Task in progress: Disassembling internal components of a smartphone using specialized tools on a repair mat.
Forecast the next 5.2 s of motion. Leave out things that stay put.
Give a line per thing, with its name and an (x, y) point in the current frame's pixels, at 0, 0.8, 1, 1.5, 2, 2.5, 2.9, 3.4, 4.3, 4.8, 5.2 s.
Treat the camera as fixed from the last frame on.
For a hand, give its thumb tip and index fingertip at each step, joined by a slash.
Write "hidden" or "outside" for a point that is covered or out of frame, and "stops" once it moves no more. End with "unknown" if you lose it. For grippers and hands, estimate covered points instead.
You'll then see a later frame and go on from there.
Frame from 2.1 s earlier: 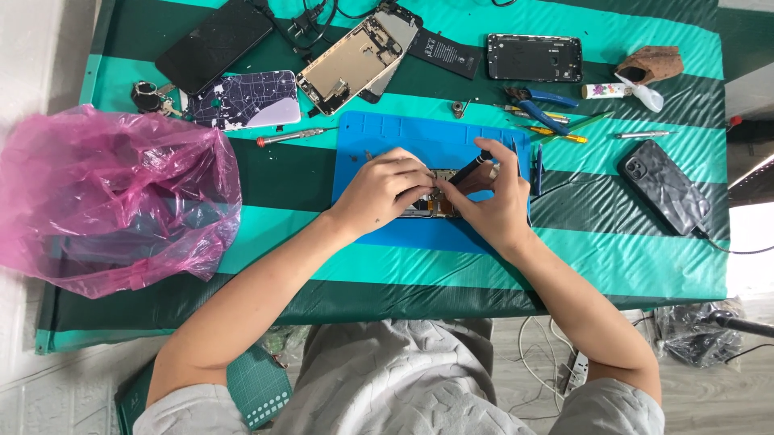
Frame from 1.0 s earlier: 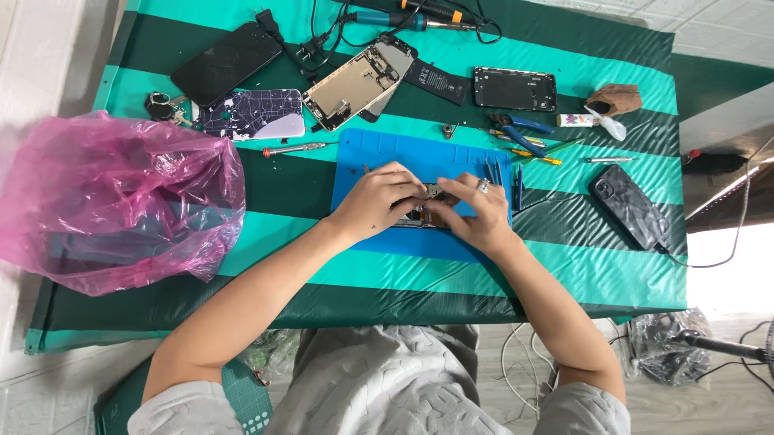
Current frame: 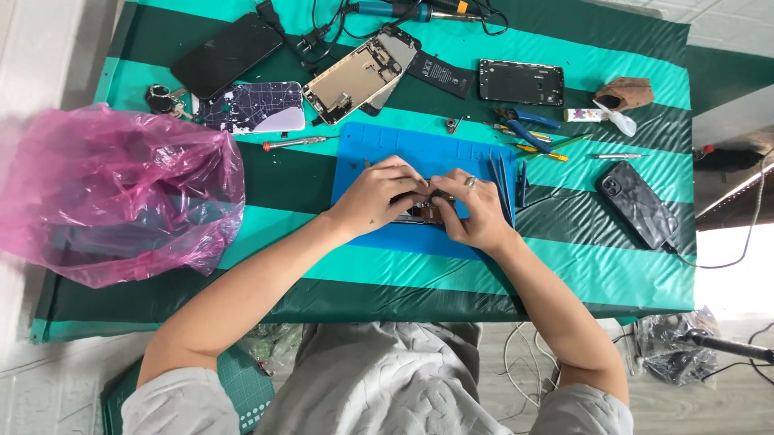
black precision screwdriver: (440, 195) (439, 192) (439, 193) (441, 189) (438, 193) (440, 189) (440, 190) (440, 192) (486, 166) (474, 178) (502, 161)
left hand: (421, 193)/(420, 195) (418, 193)/(419, 196) (419, 192)/(418, 195) (418, 192)/(417, 192) (418, 192)/(418, 195) (418, 193)/(417, 194) (419, 192)/(417, 195) (419, 192)/(419, 196) (423, 218)/(430, 188) (425, 220)/(432, 190) (395, 164)/(401, 159)
right hand: (436, 194)/(431, 178) (441, 192)/(436, 174) (435, 196)/(436, 179) (432, 192)/(440, 174) (436, 194)/(434, 177) (435, 193)/(435, 176) (437, 191)/(433, 176) (427, 195)/(430, 180) (473, 180)/(502, 141) (469, 178)/(460, 148) (499, 165)/(487, 124)

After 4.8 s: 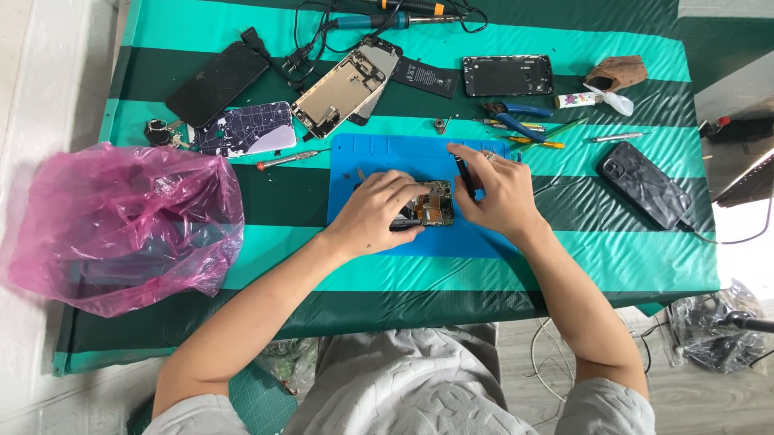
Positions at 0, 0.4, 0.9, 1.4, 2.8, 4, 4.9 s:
black precision screwdriver: (464, 176) (491, 156) (532, 142) (529, 140) (467, 187) (460, 194) (470, 186)
small metal bracket: (360, 174) (360, 174) (360, 174) (362, 174) (393, 177) hidden hidden
left hand: (422, 224)/(425, 193) (385, 171)/(390, 165) (354, 172)/(354, 168) (361, 168)/(350, 169) (387, 174)/(391, 176) (420, 223)/(411, 227) (421, 218)/(420, 187)
right hand: (461, 177)/(447, 148) (488, 161)/(471, 121) (530, 138)/(518, 104) (524, 138)/(517, 121) (450, 182)/(444, 169) (445, 182)/(444, 184) (432, 188)/(430, 188)

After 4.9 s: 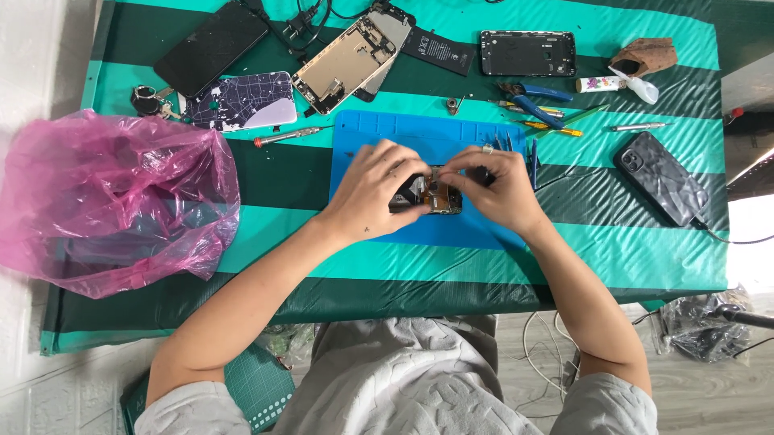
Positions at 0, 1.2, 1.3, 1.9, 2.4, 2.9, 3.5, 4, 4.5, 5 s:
black precision screwdriver: (483, 175) (478, 181) (479, 182) (480, 200) (484, 188) (489, 183) (494, 179) (492, 179) (461, 194) (485, 186)
left hand: (428, 207)/(429, 174) (406, 219)/(420, 155) (407, 216)/(427, 159) (413, 197)/(429, 179) (417, 193)/(431, 190) (415, 198)/(426, 186) (418, 200)/(418, 183) (417, 198)/(423, 188) (418, 199)/(433, 177) (417, 199)/(421, 185)
right hand: (441, 175)/(440, 175) (446, 171)/(440, 171) (446, 172)/(440, 171) (449, 180)/(445, 183) (453, 172)/(447, 169) (462, 164)/(452, 158) (466, 161)/(458, 156) (467, 162)/(455, 158) (454, 193)/(436, 190) (452, 171)/(444, 170)

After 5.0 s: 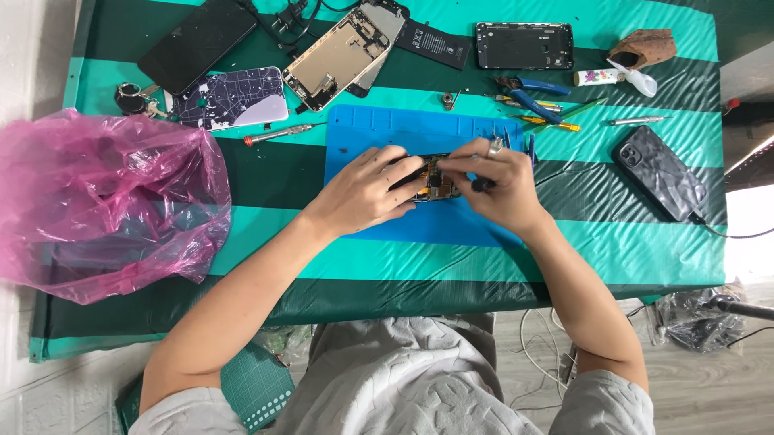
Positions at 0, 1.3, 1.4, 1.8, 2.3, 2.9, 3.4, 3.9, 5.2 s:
black precision screwdriver: (483, 184) (475, 197) (476, 197) (474, 194) (477, 186) (475, 194) (503, 182) (515, 135) (411, 151)
opened smartphone with exposed circuit board: (414, 179) (408, 182) (407, 182) (406, 182) (407, 184) (416, 183) (403, 203) (404, 213) (401, 231)
left hand: (413, 197)/(417, 184) (412, 196)/(415, 187) (412, 196)/(417, 187) (411, 197)/(413, 187) (421, 206)/(417, 190) (426, 180)/(423, 176) (422, 187)/(421, 189) (418, 208)/(426, 210) (427, 260)/(428, 240)
right hand: (449, 169)/(441, 168) (448, 174)/(439, 174) (447, 174)/(438, 175) (452, 172)/(441, 174) (446, 169)/(433, 165) (436, 181)/(432, 163) (454, 181)/(455, 161) (515, 122)/(487, 117) (404, 155)/(393, 139)

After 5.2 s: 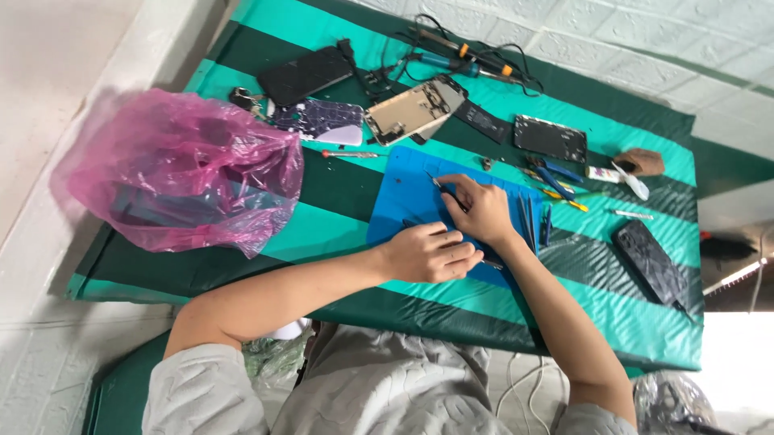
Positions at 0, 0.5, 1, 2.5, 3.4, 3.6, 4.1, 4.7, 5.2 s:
black precision screwdriver: (452, 193) (455, 186) (538, 192) (507, 209) (506, 211) (506, 213) (490, 205) (495, 195) (482, 191)
opened smartphone with exposed circuit board: (450, 244) (453, 243) (435, 212) (432, 222) stops
left hand: (470, 270)/(469, 257) (473, 267)/(471, 254) (456, 195)/(454, 193) (454, 201)/(454, 198) (449, 203)/(446, 205) (448, 202)/(445, 206) (448, 200)/(442, 207) (452, 205)/(455, 195) (431, 191)/(458, 187)
right hand: (446, 195)/(440, 181) (450, 192)/(443, 174) (529, 195)/(522, 179) (491, 208)/(477, 202) (488, 208)/(477, 202) (484, 210)/(476, 204) (472, 206)/(479, 197) (478, 197)/(485, 187) (468, 194)/(474, 181)

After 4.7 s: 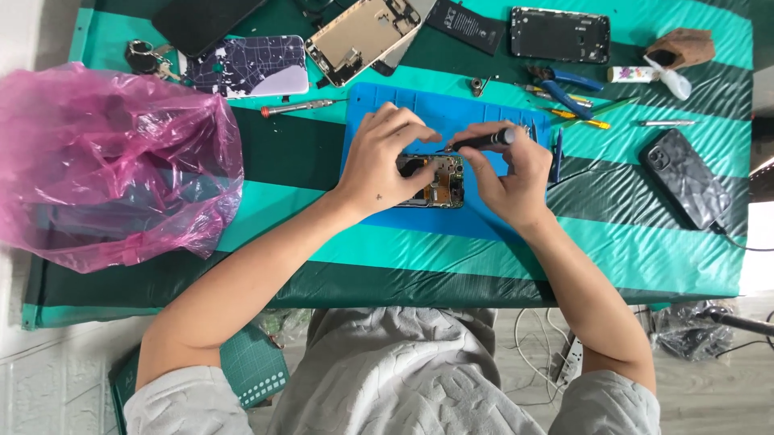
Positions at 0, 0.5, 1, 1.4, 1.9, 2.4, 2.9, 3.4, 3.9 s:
black precision screwdriver: (484, 141) (468, 136) (463, 135) (447, 139) (443, 139) (451, 138) (448, 135) (438, 143) (445, 141)
left hand: (433, 158)/(434, 146) (405, 141)/(439, 132) (406, 143)/(436, 136) (405, 143)/(435, 137) (405, 146)/(438, 130) stops
right hand: (463, 145)/(470, 132) (451, 142)/(456, 124) (449, 143)/(463, 109) (448, 145)/(452, 109) (447, 142)/(446, 110) (439, 144)/(456, 109) (440, 146)/(454, 105) (437, 146)/(436, 119) (434, 143)/(443, 115)

